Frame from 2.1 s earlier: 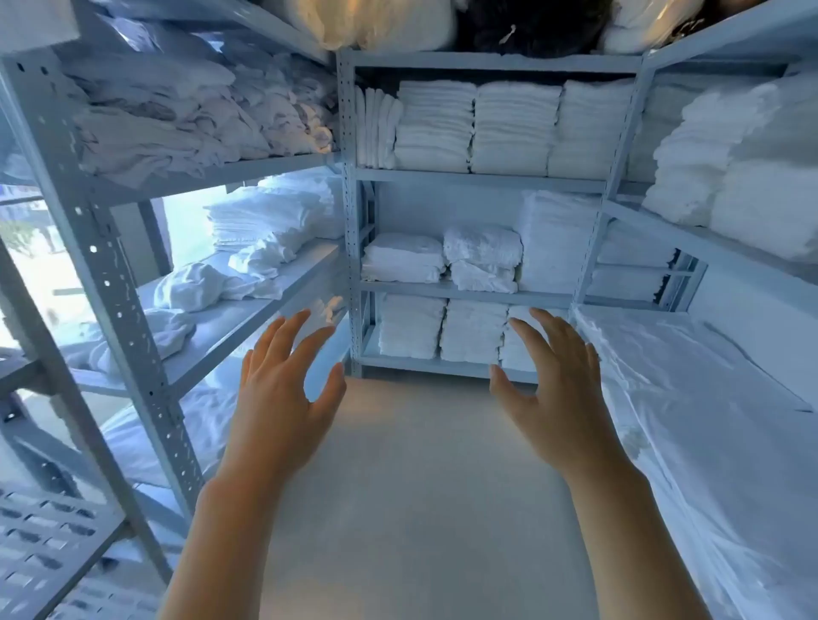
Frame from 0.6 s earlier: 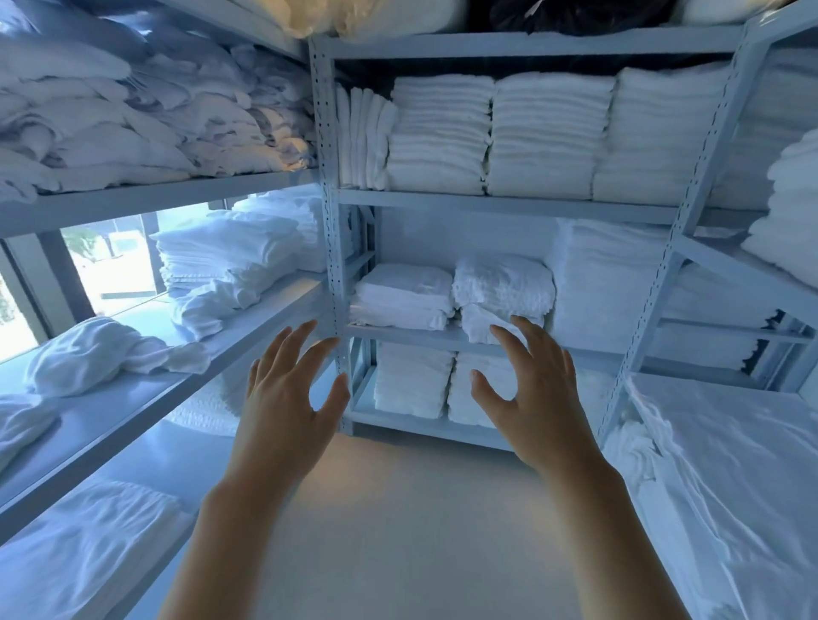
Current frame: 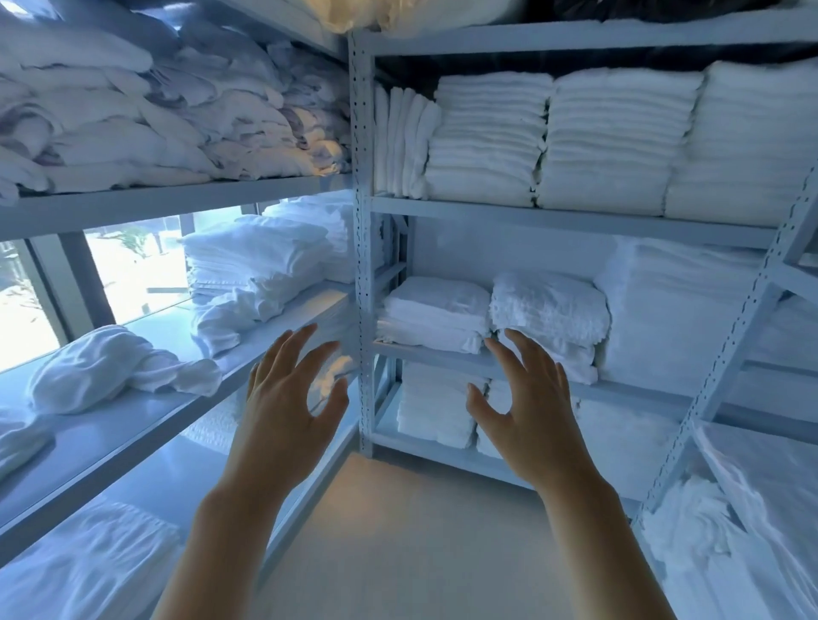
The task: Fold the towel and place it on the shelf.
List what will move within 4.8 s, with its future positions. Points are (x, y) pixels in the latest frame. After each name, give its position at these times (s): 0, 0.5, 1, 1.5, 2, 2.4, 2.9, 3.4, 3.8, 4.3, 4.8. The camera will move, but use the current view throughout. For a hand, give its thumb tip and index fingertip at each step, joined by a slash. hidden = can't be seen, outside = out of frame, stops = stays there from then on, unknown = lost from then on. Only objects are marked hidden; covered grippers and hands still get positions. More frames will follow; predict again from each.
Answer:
bunched white towel: (105, 371) (105, 371) (105, 371) (105, 371) (105, 371) (105, 371) (105, 371) (100, 378) (118, 392) (126, 379) (87, 405)
left hand: (339, 380)/(338, 347) (289, 304)/(288, 284) (225, 295)/(225, 282) (168, 302)/(165, 291) (148, 312)/(137, 302) (125, 336)/(108, 328) (104, 380)/(72, 369) (114, 391)/(82, 374) (129, 396)/(82, 371) (157, 394)/(134, 385) (110, 398)/(106, 397)
right hand: (472, 385)/(487, 340) (378, 304)/(393, 280) (298, 287)/(312, 269) (234, 282)/(242, 267) (198, 285)/(198, 276) (166, 315)/(159, 306) (124, 364)/(119, 334) (136, 385)/(125, 365) (167, 397)/(146, 375) (158, 350)/(142, 329) (107, 411)/(112, 371)

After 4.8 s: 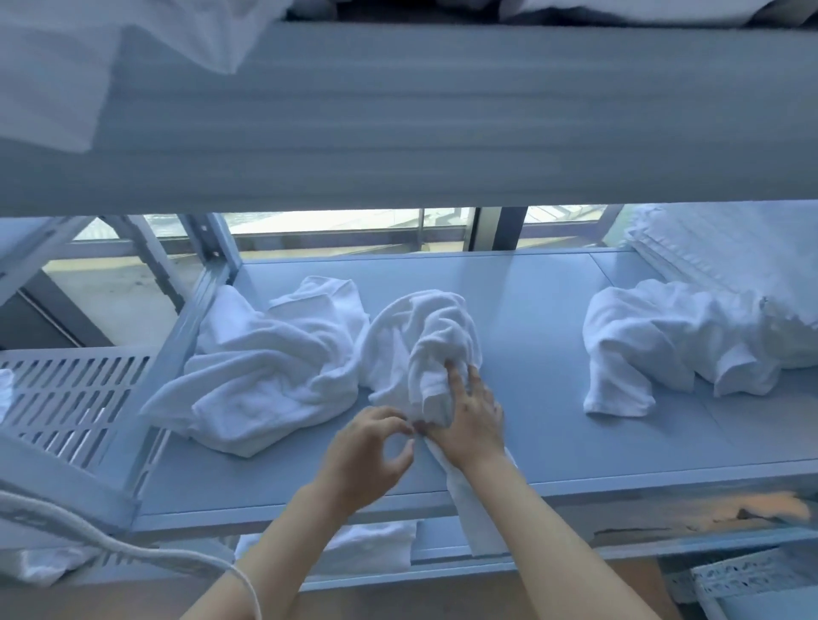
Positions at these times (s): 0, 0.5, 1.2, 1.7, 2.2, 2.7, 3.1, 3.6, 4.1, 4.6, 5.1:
bunched white towel: (424, 353) (449, 370) (273, 301) (222, 343) (287, 360) stops
white towel with small label: (677, 339) (677, 339) (677, 339) (677, 339) (677, 339) (677, 339) (677, 339) (661, 343) (564, 345) (495, 356) (522, 426)
left hand: (412, 440)/(413, 427) (443, 440)/(456, 401) (275, 352)/(262, 314) (221, 399)/(224, 357) (332, 370)/(331, 328) (500, 366)/(496, 333) (610, 373)/(600, 333) (636, 394)/(630, 361) (564, 431)/(546, 393) (526, 460)/(501, 419) (526, 412)/(509, 358)
right hand: (412, 423)/(453, 361) (477, 437)/(479, 397) (301, 345)/(302, 308) (234, 402)/(259, 348) (340, 372)/(369, 326) (530, 362)/(553, 324) (636, 352)/(659, 317) (643, 369)/(654, 341) (561, 391)/(558, 354) (507, 415)/(496, 377) (590, 413)/(570, 401)

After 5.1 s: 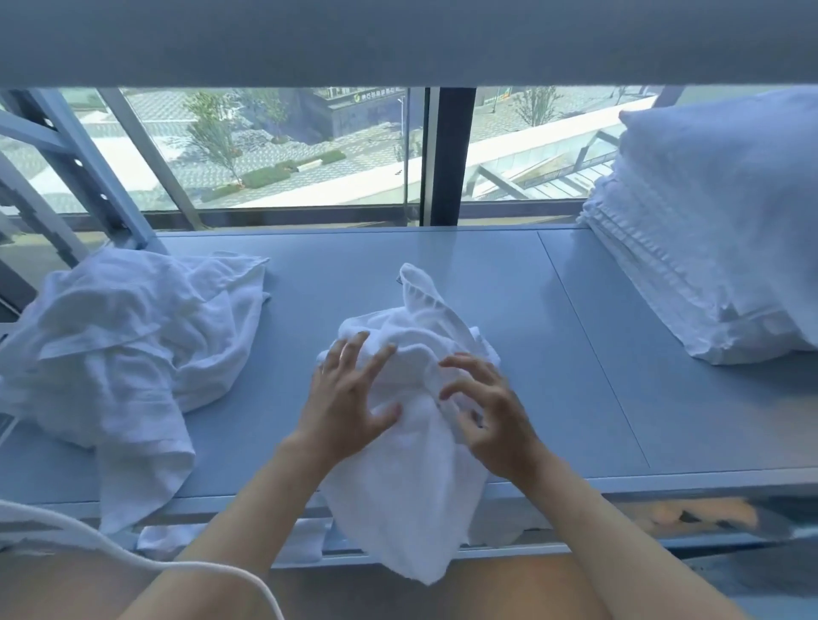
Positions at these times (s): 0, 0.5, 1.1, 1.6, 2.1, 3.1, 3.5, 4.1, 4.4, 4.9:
white towel with small label: (409, 422) (427, 432) (435, 421) (447, 436) (451, 441) (434, 422) (431, 428) stops
left hand: (399, 407)/(389, 346) (377, 393)/(390, 370) (381, 396)/(369, 348) (371, 433)/(362, 377) (411, 402)/(417, 361) (363, 402)/(350, 377) (374, 410)/(363, 377) (374, 419)/(362, 386) (364, 408)/(350, 372) (358, 415)/(341, 373)
right hand: (464, 412)/(443, 398) (503, 397)/(494, 384) (458, 360)/(462, 324) (506, 431)/(520, 401) (491, 382)/(488, 371) (495, 406)/(497, 378) (530, 369)/(519, 369) (488, 369)/(491, 344) (490, 379)/(497, 345) (510, 432)/(517, 388)

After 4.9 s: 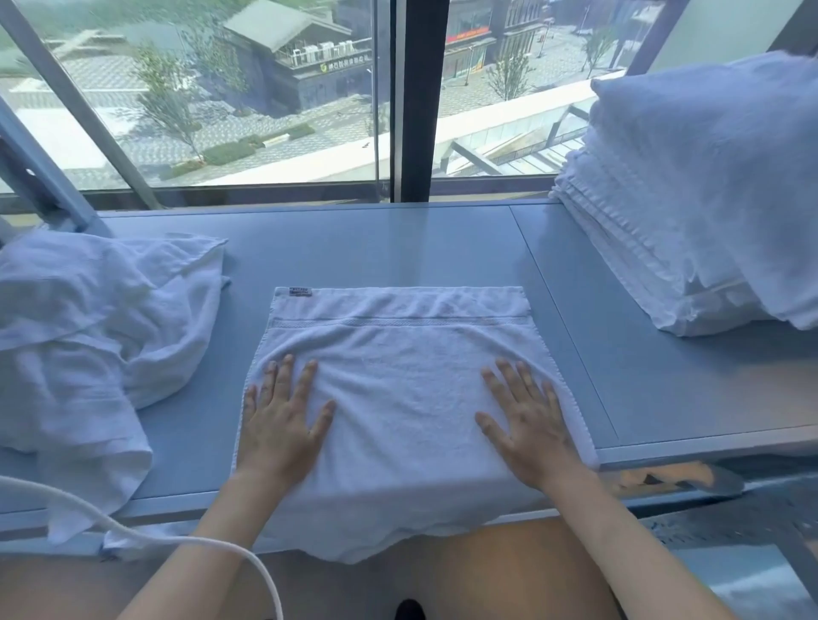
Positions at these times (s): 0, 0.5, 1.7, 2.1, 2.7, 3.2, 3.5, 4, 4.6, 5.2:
white towel with small label: (406, 412) (410, 370) (412, 368) (413, 369) (415, 373) (417, 377) (419, 398) (399, 565) outside outside
left hand: (327, 402)/(309, 360) (341, 315)/(324, 288) (343, 401)/(329, 359) (342, 403)/(330, 364) (342, 426)/(339, 416) (348, 498)/(355, 443) (334, 491)/(346, 457) outside outside outside
right hand: (483, 412)/(490, 367) (470, 319)/(477, 288) (512, 381)/(513, 344) (516, 381)/(514, 346) (492, 415)/(477, 389) (525, 475)/(513, 412) (535, 473)/(521, 429) (631, 574)/(584, 550) outside outside

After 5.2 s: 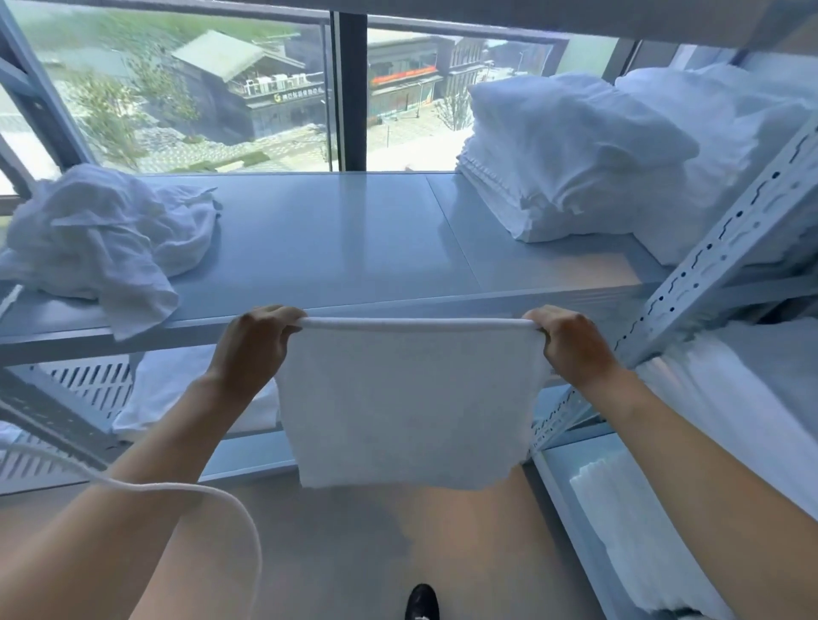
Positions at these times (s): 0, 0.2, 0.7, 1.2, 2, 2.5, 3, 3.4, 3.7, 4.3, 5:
white towel with small label: (409, 399) (416, 357) (384, 299) (361, 301) (370, 291) (373, 277) (372, 267) (369, 264) (368, 257) (366, 238) (366, 226)
left hand: (292, 326)/(301, 322) (302, 309)/(311, 306) (259, 284)/(283, 269) (271, 268)/(289, 260) (331, 298)/(323, 278) (335, 253)/(327, 236) (323, 297)/(315, 287) (320, 275)/(313, 259) (320, 255)/(313, 238) (333, 276)/(328, 261) (342, 279)/(348, 273)
right hand: (551, 332)/(528, 324) (539, 307)/(521, 304) (482, 253)/(473, 254) (459, 265)/(447, 254) (396, 279)/(394, 260) (392, 241)/(392, 223) (430, 285)/(429, 265) (420, 262)/(419, 245) (414, 242)/(414, 226) (415, 272)/(413, 251) (409, 274)/(391, 265)

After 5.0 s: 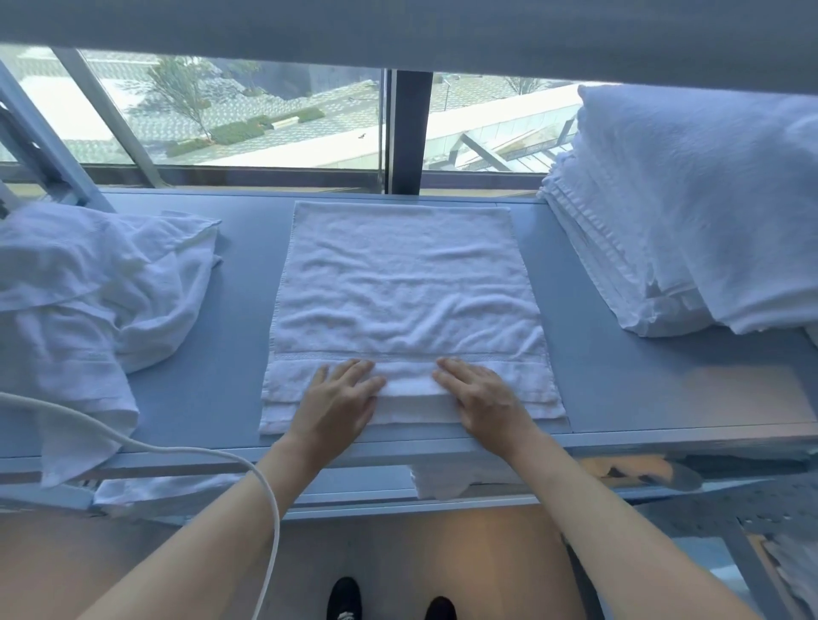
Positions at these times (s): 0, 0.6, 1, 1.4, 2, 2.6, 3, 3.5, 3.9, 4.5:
white towel with small label: (409, 313) (408, 308) (407, 328) (408, 330) (404, 351) (403, 360) (405, 379) (415, 399) (415, 393) (415, 400)
left hand: (367, 398)/(377, 385) (278, 360)/(302, 342) (293, 454)/(308, 431) (376, 379)/(377, 344) (357, 393)/(345, 369) (368, 380)/(361, 343) (376, 383)/(365, 348) (329, 436)/(321, 393) (340, 421)/(327, 379) (378, 457)/(364, 406)
right hand: (465, 393)/(439, 372) (557, 359)/(534, 339) (564, 436)/(532, 405) (406, 381)/(402, 340) (502, 400)/(513, 365) (483, 351)/(486, 320) (460, 376)/(457, 342) (510, 425)/(500, 389) (501, 416)/(499, 377) (456, 453)/(456, 400)

